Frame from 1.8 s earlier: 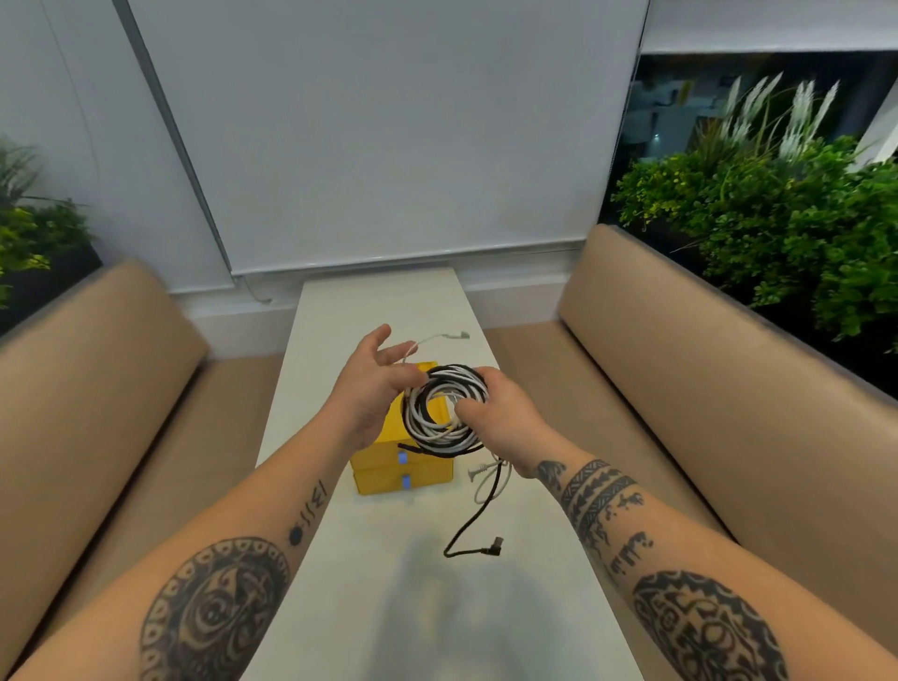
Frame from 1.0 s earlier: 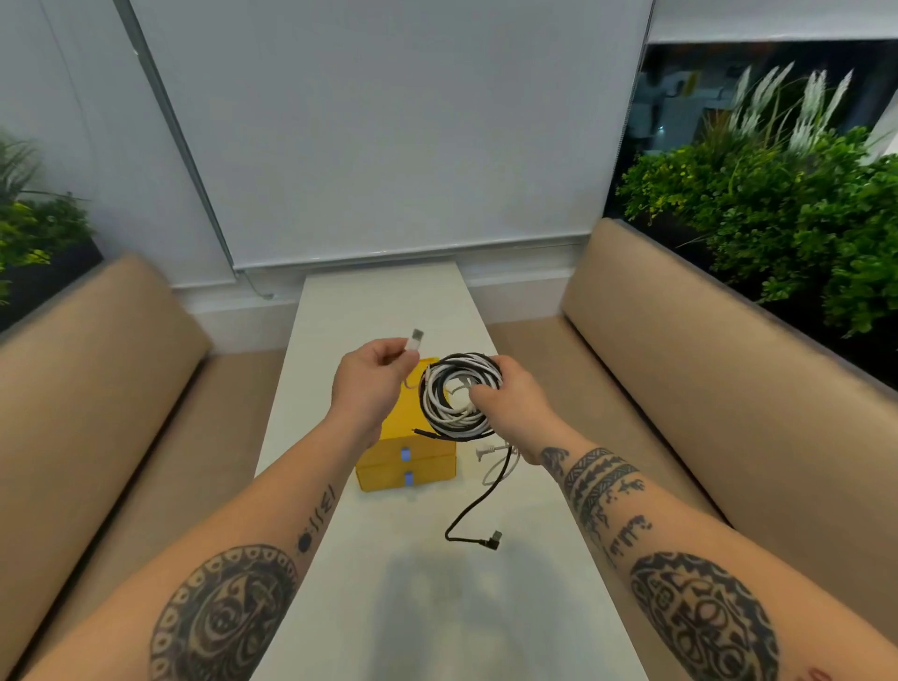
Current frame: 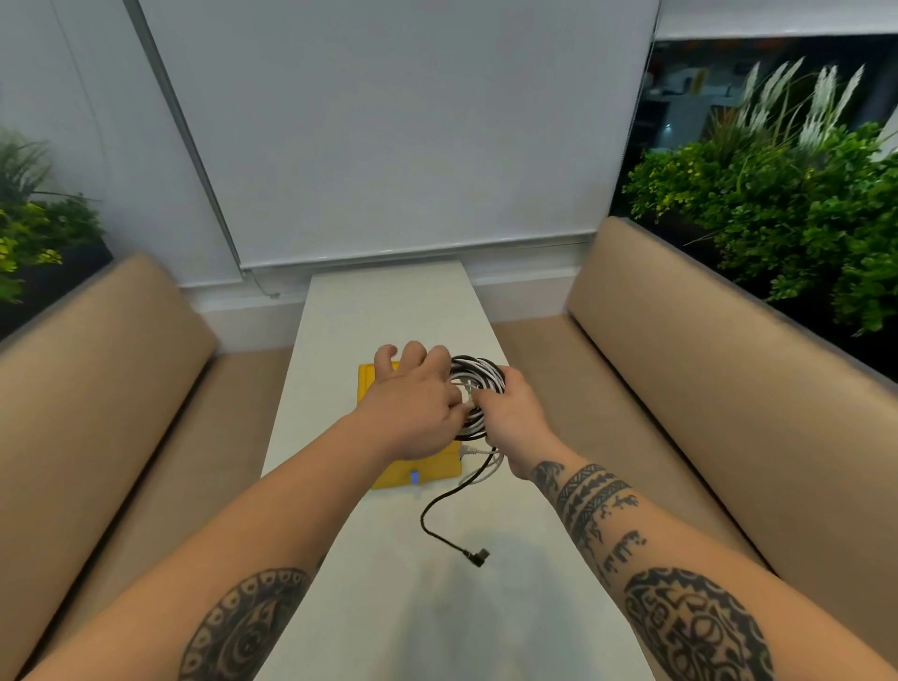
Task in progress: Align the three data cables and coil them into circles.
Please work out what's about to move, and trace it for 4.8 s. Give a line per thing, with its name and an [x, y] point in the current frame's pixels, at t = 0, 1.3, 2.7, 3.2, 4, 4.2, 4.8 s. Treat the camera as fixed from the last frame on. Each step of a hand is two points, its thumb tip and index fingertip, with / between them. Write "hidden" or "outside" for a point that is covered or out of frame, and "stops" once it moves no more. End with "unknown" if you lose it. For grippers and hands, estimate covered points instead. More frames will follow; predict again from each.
bundle of black and white data cables: [470, 397] [441, 403] [404, 400] [333, 396] [413, 448] [428, 446] [440, 449]
left hand: [467, 393]/[452, 411] [438, 366]/[439, 386] [390, 366]/[385, 382] [323, 368]/[320, 379] [422, 416]/[408, 428] [432, 405]/[418, 430] [451, 408]/[433, 436]
right hand: [483, 390]/[480, 371] [484, 365]/[468, 385] [526, 431]/[523, 460] [490, 445]/[477, 452] [434, 423]/[427, 429] [436, 420]/[431, 422] [454, 433]/[450, 435]

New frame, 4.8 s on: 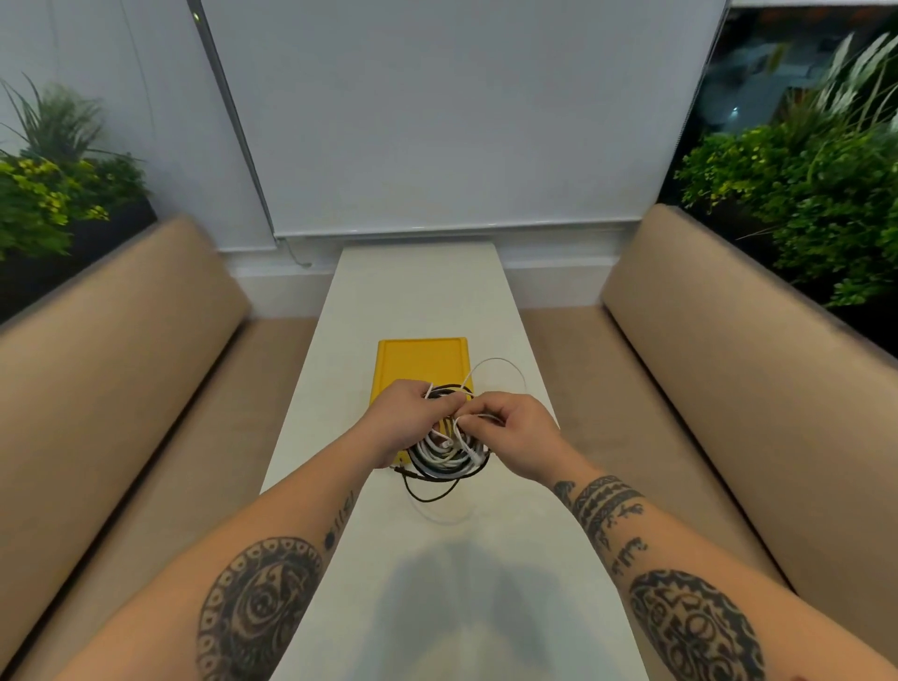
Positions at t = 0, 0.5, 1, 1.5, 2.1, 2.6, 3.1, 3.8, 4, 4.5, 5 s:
bundle of black and white data cables: [448, 433] [418, 410] [425, 350] [424, 362] [433, 332] [475, 336] [465, 398] [469, 436] [461, 427] [445, 353] [461, 359]
left hand: [463, 392]/[443, 419] [422, 363]/[416, 384] [440, 304]/[435, 325] [440, 311]/[417, 334] [408, 299]/[415, 337] [451, 326]/[459, 334] [473, 352]/[471, 376] [497, 415]/[485, 413] [488, 402]/[473, 405] [443, 316]/[440, 330] [445, 326]/[448, 345]
right hand: [463, 418]/[459, 420] [491, 423]/[515, 443] [515, 400]/[523, 356] [489, 341]/[482, 367] [478, 325]/[450, 354] [486, 341]/[484, 353] [481, 380]/[489, 379] [474, 413]/[489, 404] [473, 423]/[482, 407] [493, 352]/[468, 374] [468, 345]/[471, 363]

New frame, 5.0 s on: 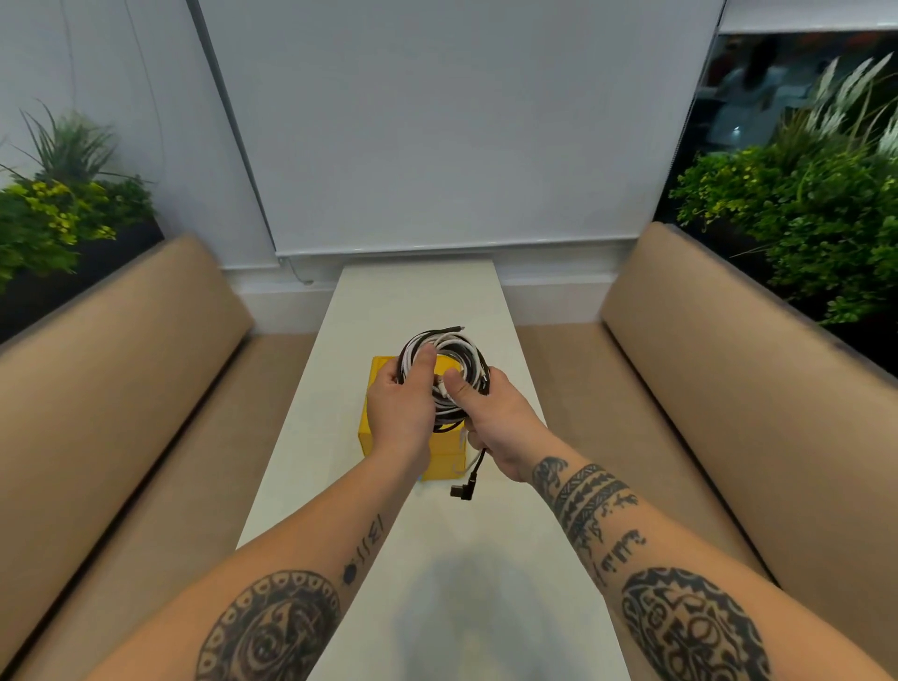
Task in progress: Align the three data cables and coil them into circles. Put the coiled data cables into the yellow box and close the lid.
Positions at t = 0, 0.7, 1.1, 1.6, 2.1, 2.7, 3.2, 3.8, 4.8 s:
bundle of black and white data cables: [443, 376] [461, 388] [432, 370] [458, 364] [447, 450] [435, 412] [449, 403] [427, 508] [425, 562]
left hand: [427, 344]/[432, 363] [453, 356]/[454, 362] [413, 338]/[419, 352] [447, 350]/[448, 355] [462, 390]/[473, 419] [435, 364]/[444, 382] [442, 358]/[448, 370] [412, 465]/[419, 475] [409, 524]/[403, 519]
right hand: [449, 363]/[455, 381] [465, 367]/[478, 387] [477, 344]/[457, 372] [475, 345]/[474, 364] [439, 423]/[462, 420] [466, 374]/[458, 389] [481, 367]/[459, 383] [427, 488]/[434, 488] [429, 539]/[459, 512]

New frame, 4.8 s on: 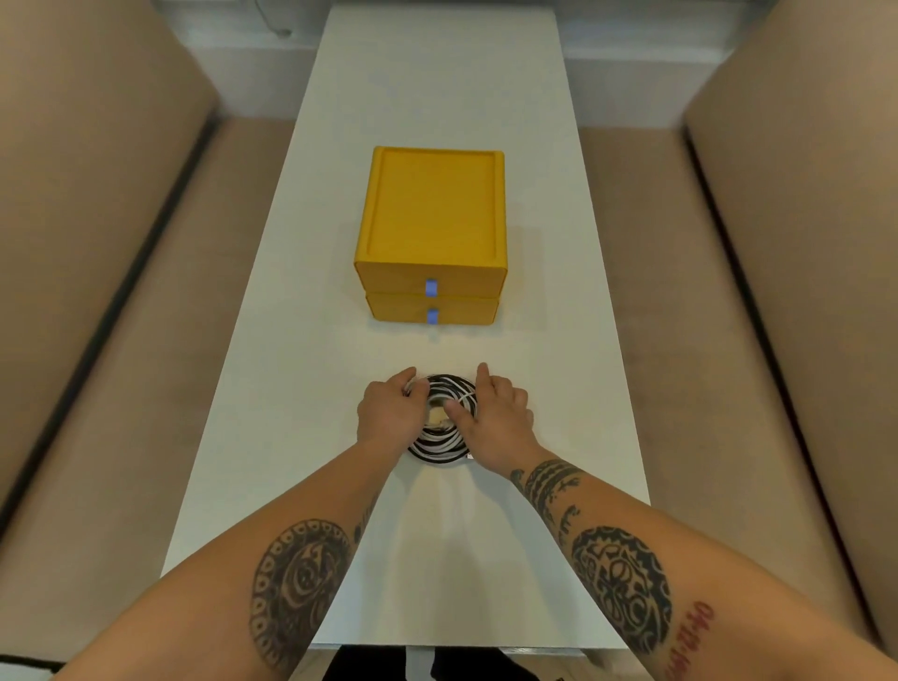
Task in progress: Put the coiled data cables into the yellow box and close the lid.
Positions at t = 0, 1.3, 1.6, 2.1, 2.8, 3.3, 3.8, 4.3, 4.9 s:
yellow box drawer with blue pull tab: [431, 281] [437, 284] [437, 287] [434, 299] [429, 309] [427, 334] stops
left hand: [423, 377]/[415, 369] [421, 249]/[417, 229] [421, 249]/[417, 229] [432, 272]/[413, 224] [433, 269]/[409, 222] [432, 269]/[410, 223] [381, 241]/[381, 213] [363, 404]/[359, 405] [437, 412]/[424, 411]
right hand: [448, 397]/[484, 366] [430, 284]/[440, 290] [432, 299]/[433, 306] [422, 320]/[427, 324] [418, 347]/[427, 356] [421, 392]/[424, 403] [459, 418]/[465, 418] [460, 393]/[471, 395] [448, 398]/[468, 397]

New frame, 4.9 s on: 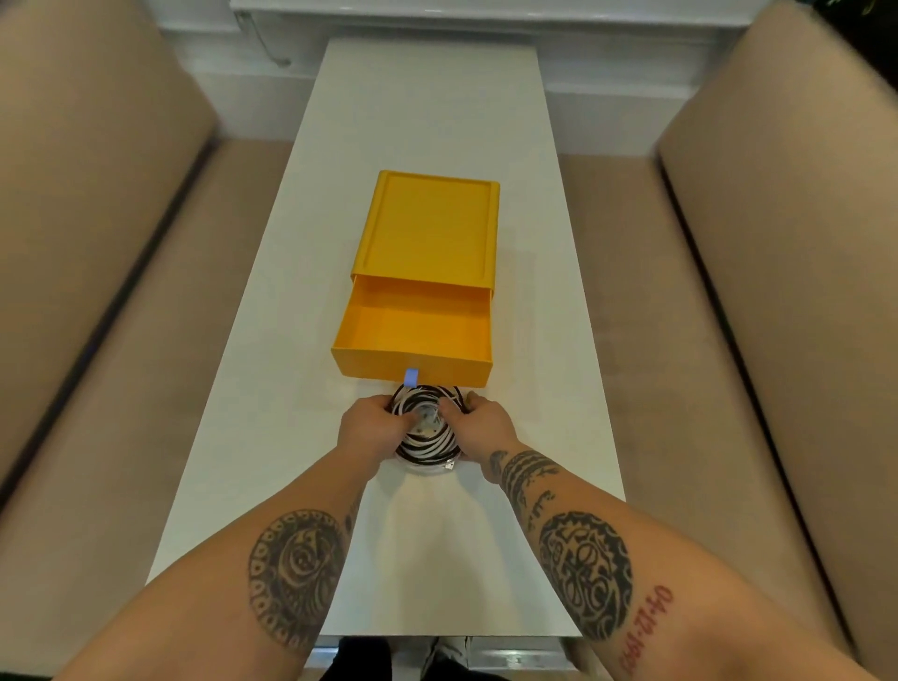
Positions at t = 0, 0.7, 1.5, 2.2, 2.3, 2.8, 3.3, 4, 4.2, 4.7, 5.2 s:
bundle of black and white data cables: [428, 424] [477, 443] [564, 309] [416, 306] [416, 314] [416, 323] [419, 334] [423, 311] stops
left hand: [424, 411]/[412, 411] [476, 437]/[467, 434] [547, 301]/[529, 302] [402, 302]/[397, 301] [400, 315]/[393, 309] [389, 284]/[386, 293] [376, 305]/[385, 313] [386, 264]/[394, 246] [375, 251]/[380, 254] [387, 256]/[397, 232] [382, 246]/[395, 229]
right hand: [434, 396]/[454, 399] [479, 438]/[487, 439] [568, 295]/[568, 298] [420, 294]/[420, 291] [417, 307]/[422, 318] [436, 314]/[445, 330] [449, 315]/[448, 313] [401, 367]/[441, 276] [415, 382]/[477, 275] [420, 364]/[489, 269] [431, 354]/[506, 287]

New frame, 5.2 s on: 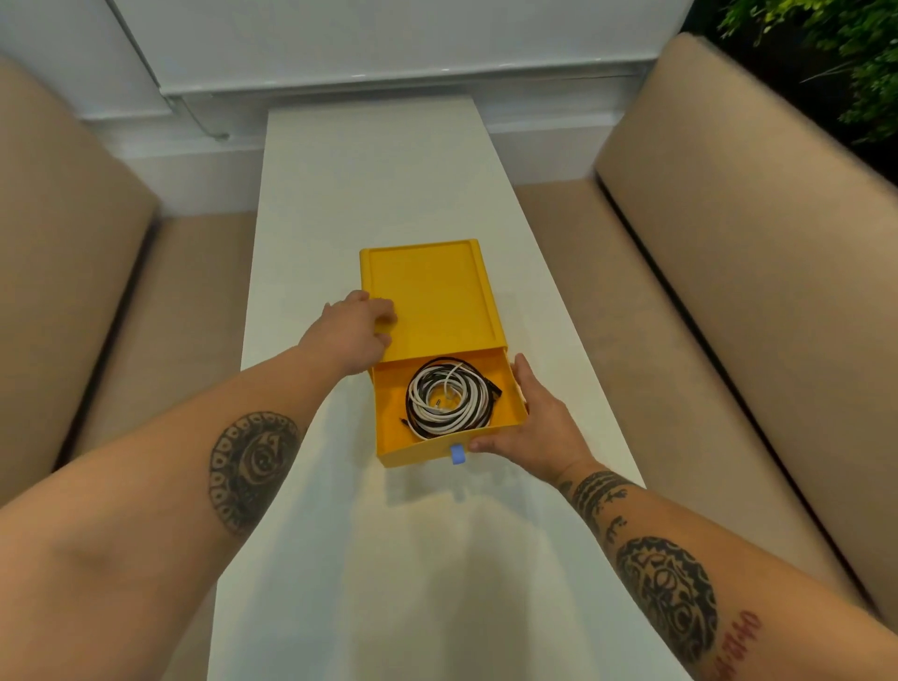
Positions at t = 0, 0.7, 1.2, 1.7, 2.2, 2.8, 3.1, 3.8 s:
yellow box drawer with blue pull tab: [449, 406] [448, 400] [445, 388] [441, 396] [440, 397] [434, 381] stops
left hand: [386, 334]/[394, 312] [380, 318]/[370, 322] [382, 323]/[369, 325] [382, 269]/[351, 246] [406, 268]/[391, 241] [399, 265]/[396, 244] [400, 270]/[396, 247] [408, 277]/[390, 243]
right hand: [466, 442]/[519, 355] [487, 406]/[483, 416] [477, 387]/[489, 386] [480, 406]/[481, 399] [482, 397]/[483, 393] [490, 341]/[505, 367] [490, 315]/[493, 358] [482, 331]/[484, 367]

